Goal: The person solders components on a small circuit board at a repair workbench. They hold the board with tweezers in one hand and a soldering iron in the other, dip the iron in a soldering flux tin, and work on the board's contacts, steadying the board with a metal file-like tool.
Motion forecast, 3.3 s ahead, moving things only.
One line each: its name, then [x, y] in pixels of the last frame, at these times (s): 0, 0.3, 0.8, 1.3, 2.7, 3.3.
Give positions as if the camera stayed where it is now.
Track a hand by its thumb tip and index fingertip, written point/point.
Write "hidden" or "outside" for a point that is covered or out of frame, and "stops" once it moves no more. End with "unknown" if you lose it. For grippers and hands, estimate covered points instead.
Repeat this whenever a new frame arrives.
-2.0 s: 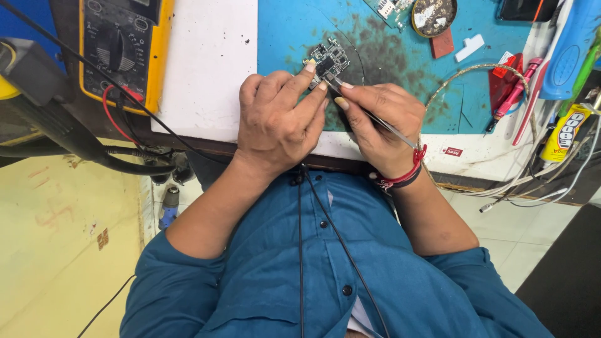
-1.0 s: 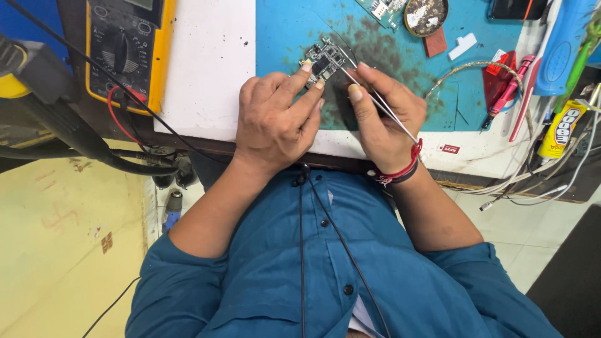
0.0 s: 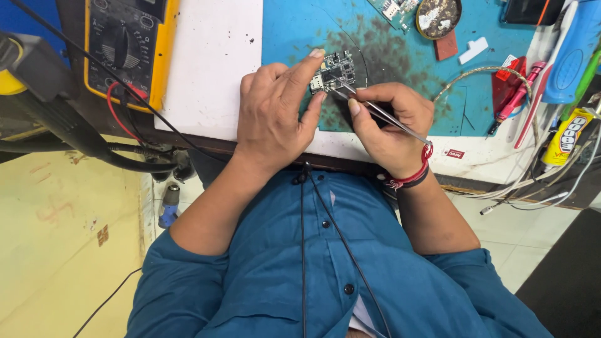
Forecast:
small dark circuit board: [332, 72] [319, 49] [319, 66] [330, 96] [342, 126] [343, 128]
metal tweezers: [382, 114] [371, 95] [368, 106] [375, 130] [368, 144] [389, 171]
left hand: [320, 96]/[317, 50] [310, 79]/[304, 29] [309, 93]/[303, 52] [321, 121]/[318, 93] [340, 142]/[316, 84] [332, 149]/[335, 141]
right hand: [353, 102]/[360, 94] [342, 85]/[349, 75] [343, 98]/[350, 90] [348, 120]/[355, 111] [352, 140]/[352, 125] [404, 169]/[360, 157]

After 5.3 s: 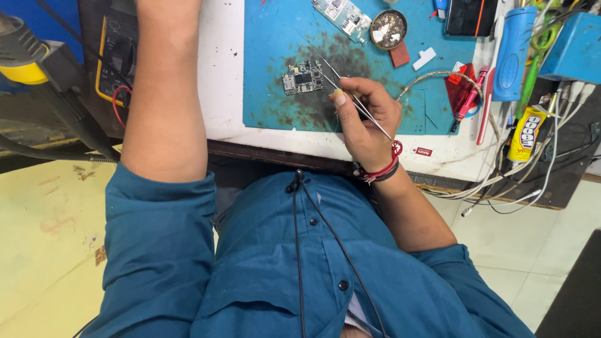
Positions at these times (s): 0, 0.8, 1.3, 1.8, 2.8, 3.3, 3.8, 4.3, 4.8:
small dark circuit board: [302, 78] [302, 78] [302, 78] [302, 78] [302, 78] [302, 78] [302, 78] [304, 60] [303, 60]
metal tweezers: [357, 101] [356, 99] [361, 93] [325, 91] [352, 74] [361, 64] [365, 71] [357, 90] [358, 88]
blue tub of flux paste: hidden hidden [247, 46] [275, 62] [276, 58] hidden hidden hidden hidden
right hand: [339, 95]/[344, 82] [340, 92]/[345, 79] [344, 89]/[353, 73] [310, 82]/[311, 68] [337, 73]/[342, 58] [352, 65]/[355, 47] [365, 70]/[362, 54] [349, 95]/[355, 79] [347, 91]/[352, 73]

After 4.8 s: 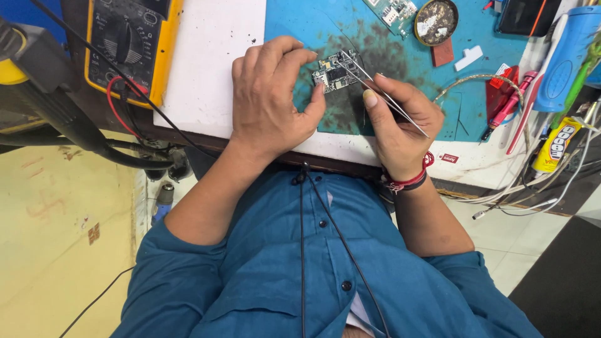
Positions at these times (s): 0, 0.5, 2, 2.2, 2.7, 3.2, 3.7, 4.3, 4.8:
right hand: [370, 96]/[378, 77] [371, 93]/[376, 79] [373, 91]/[377, 83] [375, 90]/[379, 84] [375, 94]/[378, 90] [375, 95]/[377, 87] stops

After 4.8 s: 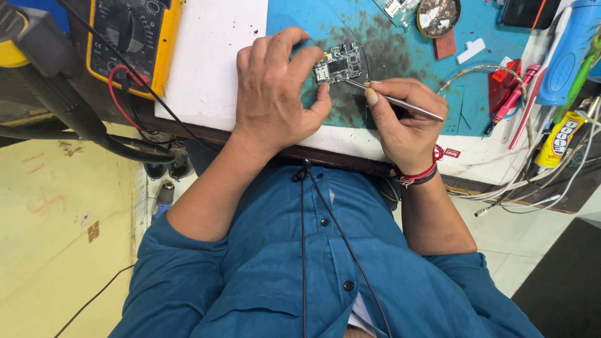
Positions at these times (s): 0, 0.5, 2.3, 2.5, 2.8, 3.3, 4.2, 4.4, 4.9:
metal tweezers: [389, 99] [388, 99] [120, 236] [166, 159] [273, 54] stops
grey-handled soldering iron: hidden hidden hidden [448, 28] [452, 88] [369, 81] [368, 83] [380, 85] [400, 112]

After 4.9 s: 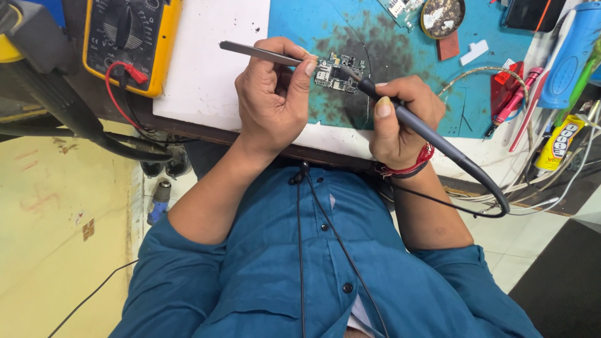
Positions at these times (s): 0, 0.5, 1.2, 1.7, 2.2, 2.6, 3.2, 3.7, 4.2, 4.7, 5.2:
metal tweezers: [270, 56] [279, 57] [286, 56] [285, 58] [285, 59] [286, 59] [291, 63] [292, 66] [288, 65] [279, 62] [278, 63]
grey-handled soldering iron: [402, 113] [402, 123] [399, 120] [400, 123] [400, 123] [398, 123] [396, 123] [396, 123] [404, 121] [360, 90] [387, 90]
left hand: [312, 61]/[301, 54] [315, 63]/[308, 58] [321, 64]/[313, 59] [320, 63]/[313, 61] [320, 64]/[314, 62] [320, 66]/[313, 63] [324, 69]/[315, 66] [325, 71]/[316, 66] [322, 70]/[314, 65] [318, 67]/[309, 59] [318, 67]/[309, 58]
right hand: [382, 98]/[384, 88] [375, 106]/[380, 102] [371, 99]/[379, 102] [372, 102]/[378, 105] [372, 103]/[378, 106] [370, 102]/[376, 105] [368, 103]/[374, 106] [368, 103]/[374, 105] [380, 94]/[381, 88] [335, 97]/[347, 60] [365, 81]/[390, 56]

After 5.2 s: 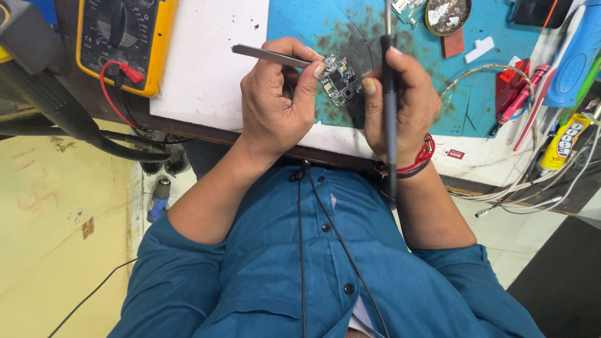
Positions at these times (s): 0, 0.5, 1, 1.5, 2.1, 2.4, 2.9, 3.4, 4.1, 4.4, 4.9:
grey-handled soldering iron: [389, 86] [401, 120] [394, 126] [392, 127] [385, 130] [381, 131] [379, 130] [380, 130] [364, 88] [384, 90] [392, 132]
right hand: [366, 77]/[392, 51] [375, 99]/[379, 93] [368, 106]/[375, 103] [367, 107]/[373, 106] [359, 108]/[365, 106] [357, 110]/[363, 108] [357, 109]/[364, 108] [357, 108]/[364, 107] [336, 96]/[352, 55] [363, 84]/[389, 52] [364, 107]/[367, 107]

